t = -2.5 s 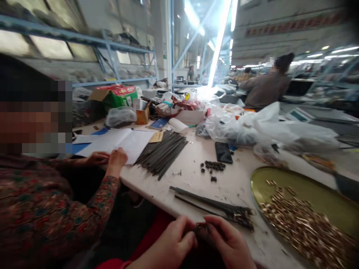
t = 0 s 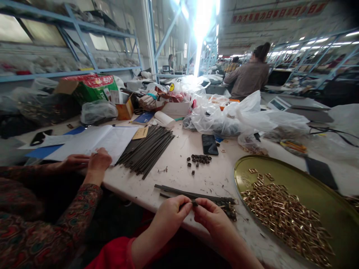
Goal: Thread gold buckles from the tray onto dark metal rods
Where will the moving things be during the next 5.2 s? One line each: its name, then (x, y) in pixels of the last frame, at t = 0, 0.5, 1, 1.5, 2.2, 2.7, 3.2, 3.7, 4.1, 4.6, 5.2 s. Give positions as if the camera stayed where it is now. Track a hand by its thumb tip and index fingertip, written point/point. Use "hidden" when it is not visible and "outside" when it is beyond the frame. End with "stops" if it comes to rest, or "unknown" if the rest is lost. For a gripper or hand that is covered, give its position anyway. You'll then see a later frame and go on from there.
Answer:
dark strap with gold buckle: (192, 203) (191, 201) (192, 215) (191, 215) (183, 228) (184, 241) (194, 240) (192, 231) (192, 232) (194, 241) (191, 236)
small dark keeper loop: (195, 204) (196, 201) (195, 215) hidden hidden hidden hidden hidden hidden hidden hidden
left hand: (192, 204)/(193, 211) (187, 201)/(189, 208) (189, 218)/(191, 227) (188, 218)/(193, 204) (185, 231)/(183, 192) (195, 247)/(187, 200) (193, 238)/(192, 244) (193, 230)/(190, 237) (194, 232)/(195, 231) (197, 238)/(189, 244) (190, 239)/(194, 242)
right hand: (196, 207)/(196, 204) (196, 203)/(196, 207) (195, 215)/(196, 215) (200, 214)/(193, 215) (185, 225)/(180, 219) (189, 236)/(189, 230) (201, 234)/(201, 228) (198, 232)/(195, 225) (198, 226)/(193, 223) (193, 242)/(193, 226) (193, 232)/(192, 236)

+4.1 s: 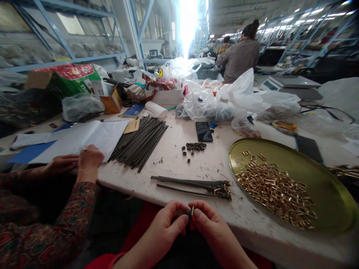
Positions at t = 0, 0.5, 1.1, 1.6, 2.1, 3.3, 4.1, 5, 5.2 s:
dark strap with gold buckle: (188, 217) (188, 220) (187, 218) (189, 218) (192, 221) (189, 227) (190, 185) (194, 178) (192, 175)
dark flat strap: hidden hidden hidden hidden hidden hidden hidden (158, 146) (196, 187)
left hand: (190, 217)/(191, 216) (192, 222)/(186, 228) (187, 224)/(191, 226) (185, 218)/(189, 216) (189, 220)/(187, 228) (190, 231)/(187, 244) (192, 185)/(189, 189) (164, 150)/(161, 149) (172, 197)/(178, 198)
right hand: (194, 211)/(189, 208) (189, 226)/(189, 212) (189, 217)/(189, 220) (193, 205)/(194, 211) (194, 212)/(194, 217) (191, 224)/(191, 230) (210, 190)/(208, 186) (211, 196)/(210, 183) (220, 182)/(216, 175)

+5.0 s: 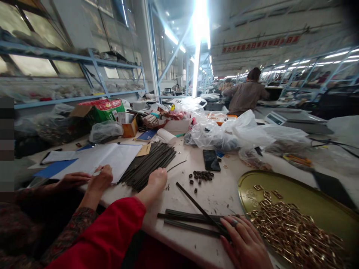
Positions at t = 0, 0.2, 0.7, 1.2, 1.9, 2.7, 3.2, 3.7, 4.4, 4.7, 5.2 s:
dark flat strap: (168, 170) (205, 222) (180, 206) (184, 199) (199, 232) (200, 229) (198, 246) (199, 238) (198, 243) (196, 247) (190, 252)
small dark keeper loop: (196, 191) (196, 191) (195, 189) (193, 203) (208, 239) (212, 240) (218, 232) (213, 229) (215, 234) (211, 240) (212, 242)
left hand: (173, 176)/(171, 174) (179, 230)/(186, 232) (181, 208)/(184, 212) (188, 200)/(189, 206) (208, 241)/(210, 243) (201, 231)/(204, 242) (202, 249)/(209, 249) (201, 239)/(208, 250) (199, 247)/(206, 258) (196, 250)/(202, 262) (196, 251)/(204, 250)
right hand: (223, 236)/(220, 219) (230, 219)/(226, 209) (203, 190)/(196, 192) (192, 200)/(195, 207) (207, 239)/(211, 246) (213, 240)/(206, 235) (219, 242)/(217, 233) (217, 228)/(214, 226) (217, 233)/(219, 232) (212, 243)/(209, 235) (214, 241)/(214, 237)

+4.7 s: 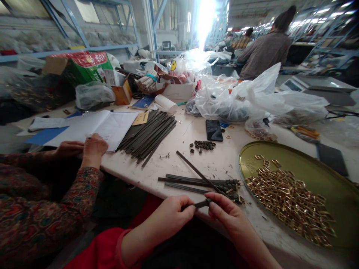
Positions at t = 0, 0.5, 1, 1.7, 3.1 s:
dark flat strap: (194, 206) (188, 211) (185, 212) (189, 197) (185, 200)
small dark keeper loop: (209, 201) (210, 203) (208, 194) (201, 189) hidden
left hand: (194, 209)/(198, 217) (194, 210)/(201, 208) (192, 205)/(201, 203) (190, 195)/(192, 206) (158, 198)/(168, 200)
right hand: (210, 203)/(206, 197) (213, 202)/(212, 199) (210, 193)/(208, 189) (202, 189)/(205, 188) (211, 185)/(215, 188)

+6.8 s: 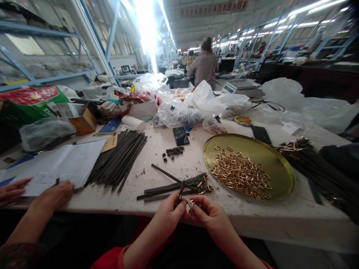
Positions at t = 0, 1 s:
dark flat strap: (178, 202) (179, 215)
left hand: (188, 201)/(188, 206) (188, 214)/(195, 208)

